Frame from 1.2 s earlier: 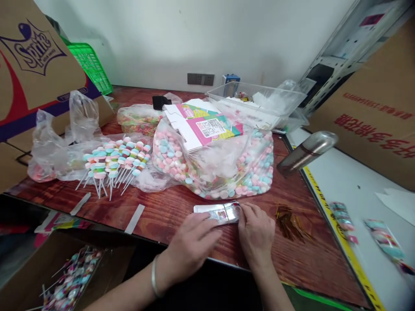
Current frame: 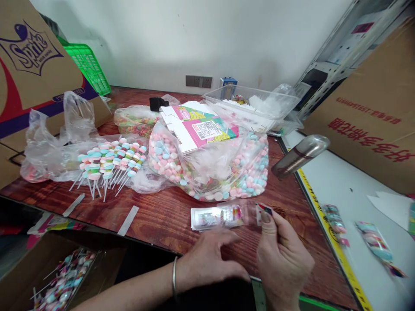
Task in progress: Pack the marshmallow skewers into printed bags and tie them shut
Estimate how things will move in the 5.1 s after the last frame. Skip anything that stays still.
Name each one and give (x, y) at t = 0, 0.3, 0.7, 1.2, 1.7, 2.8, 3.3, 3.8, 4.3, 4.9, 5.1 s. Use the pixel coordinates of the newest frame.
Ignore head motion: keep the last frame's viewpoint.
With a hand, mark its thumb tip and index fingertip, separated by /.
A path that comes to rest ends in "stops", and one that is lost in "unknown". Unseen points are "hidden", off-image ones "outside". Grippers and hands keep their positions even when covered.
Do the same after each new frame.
printed clear candy bag: (243, 215) (229, 219) (227, 222) (215, 215) (171, 207) (154, 192) (213, 216) (218, 220) (228, 229) (225, 226) (230, 229)
pastel marshmallow skewer: hidden hidden hidden hidden hidden hidden hidden (227, 245) (228, 236) (224, 229) (227, 228)
left hand: (244, 264)/(247, 236) (236, 216)/(236, 212) (220, 208)/(215, 214) (210, 205)/(207, 208) (168, 195)/(168, 202) (149, 184)/(148, 188) (208, 201)/(203, 200) (223, 196)/(220, 203) (234, 207)/(228, 213) (225, 200)/(229, 206) (231, 206)/(234, 212)
right hand: (265, 216)/(264, 206) (251, 227)/(251, 216) (264, 228)/(247, 232) (239, 229)/(234, 220) (183, 206)/(183, 204) unknown

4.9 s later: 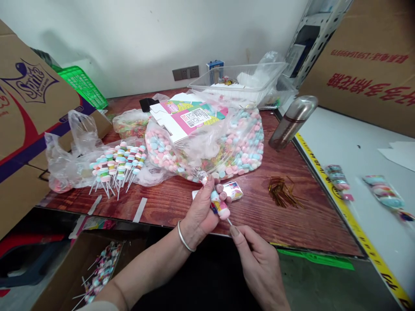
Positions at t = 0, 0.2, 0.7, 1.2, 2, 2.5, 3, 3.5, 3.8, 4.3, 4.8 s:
printed clear candy bag: (213, 195) (216, 196) (221, 192) (217, 190) (233, 192) (224, 188) (234, 192) (239, 189) (230, 174) (255, 187) (253, 187)
pastel marshmallow skewer: (216, 200) (218, 198) (221, 192) (217, 190) (234, 194) (225, 190) (235, 195) (240, 191) (231, 177) (254, 187) (252, 187)
gold twist tie: hidden hidden hidden hidden hidden hidden hidden hidden (299, 204) (307, 184) (237, 193)
left hand: (213, 175)/(218, 180) (217, 178)/(223, 184) (233, 193)/(237, 201) (235, 194)/(242, 191) (241, 207)/(252, 210) (240, 204)/(245, 200) (243, 208)/(249, 206) (251, 206)/(257, 207) (239, 189)/(241, 193) (235, 187)/(244, 193) (231, 191)/(240, 186)
right hand: (231, 231)/(229, 242) (233, 225)/(229, 241) (233, 218)/(228, 207) (231, 213)/(237, 198) (243, 214)/(238, 222) (237, 213)/(241, 205) (245, 214)/(237, 221) (254, 213)/(243, 217) (313, 207)/(307, 207) (300, 201)/(298, 200) (241, 197)/(238, 202)

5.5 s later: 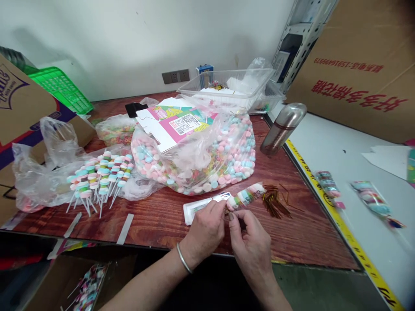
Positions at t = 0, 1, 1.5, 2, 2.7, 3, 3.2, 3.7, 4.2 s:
printed clear candy bag: (244, 198) (234, 209) (171, 248) (91, 283) hidden hidden hidden hidden hidden
pastel marshmallow skewer: (243, 199) (235, 211) (171, 248) (91, 283) hidden hidden hidden hidden hidden
gold twist tie: (228, 210) (245, 217) hidden hidden hidden hidden hidden hidden hidden
printed clear candy bag: hidden hidden (210, 207) (210, 207) (218, 205) (226, 203) (220, 206) (213, 215) (204, 210)
left hand: (225, 211)/(232, 210) (224, 216)/(244, 234) (182, 268)/(180, 263) (105, 294)/(83, 307) (212, 218)/(216, 199) (230, 237)/(230, 213) (217, 222)/(220, 203) (204, 204)/(203, 205) (194, 200)/(193, 207)
right hand: (233, 214)/(231, 218) (247, 222)/(244, 221) (210, 226)/(206, 230) (224, 199)/(228, 204) (240, 210)/(236, 194) (249, 204)/(249, 197) (239, 212)/(237, 202) (221, 218)/(224, 206) (230, 219)/(225, 224)

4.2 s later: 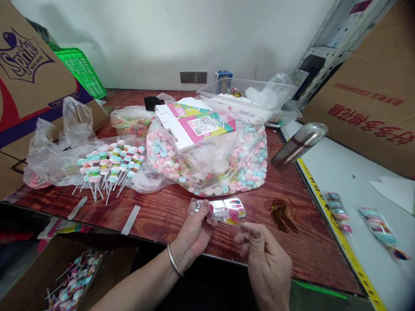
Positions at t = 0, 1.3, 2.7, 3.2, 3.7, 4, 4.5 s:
printed clear candy bag: (215, 213) (176, 211) (169, 194) (196, 206) (208, 205) (209, 208) (210, 208)
left hand: (210, 202)/(206, 208) (173, 201)/(176, 205) (160, 185)/(161, 191) (201, 192)/(199, 195) (215, 190)/(212, 195) (218, 191)/(214, 199) (225, 196)/(219, 200)
right hand: (248, 226)/(239, 230) (181, 215)/(181, 210) unknown

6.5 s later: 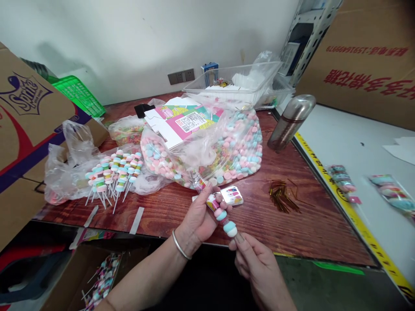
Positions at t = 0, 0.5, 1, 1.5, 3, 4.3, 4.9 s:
printed clear candy bag: (209, 195) (215, 196) (211, 198) (213, 199) (216, 184) (230, 193) (240, 200)
pastel marshmallow skewer: (222, 215) (225, 213) (224, 216) (226, 218) (231, 205) (237, 210) (244, 210)
left hand: (210, 182)/(218, 189) (220, 188)/(226, 197) (211, 183)/(217, 195) (211, 184)/(222, 201) (221, 170)/(225, 181) (226, 174)/(238, 191) (242, 180)/(247, 186)
right hand: (236, 234)/(230, 250) (235, 233)/(232, 243) (237, 241)/(232, 240) (240, 235)/(237, 253) (248, 241)/(242, 228) (248, 239)/(242, 235) (255, 231)/(246, 235)

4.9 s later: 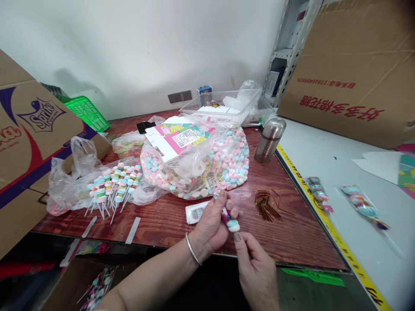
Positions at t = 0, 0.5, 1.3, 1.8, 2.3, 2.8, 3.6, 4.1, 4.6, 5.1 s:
printed clear candy bag: (222, 207) (227, 209) (219, 200) (219, 200) (219, 200) (219, 202) (223, 202) (231, 207) stops
pastel marshmallow skewer: (226, 216) (229, 213) (223, 208) (221, 206) (223, 207) (222, 209) (227, 211) (232, 209) (235, 208) (236, 210)
left hand: (223, 190)/(229, 195) (232, 203)/(239, 211) (224, 192)/(228, 199) (223, 188)/(223, 192) (223, 190)/(228, 195) (225, 188)/(224, 192) (230, 203)/(239, 207) (248, 215)/(249, 218) (251, 218)/(257, 218) (250, 218)/(257, 219)
right hand: (236, 235)/(230, 240) (238, 230)/(233, 229) (233, 233)/(231, 239) (232, 234)/(230, 240) (239, 228)/(233, 237) (229, 235)/(231, 248) (238, 228)/(233, 245) (244, 226)/(237, 232) (246, 224)/(240, 228) (247, 230)/(244, 225)

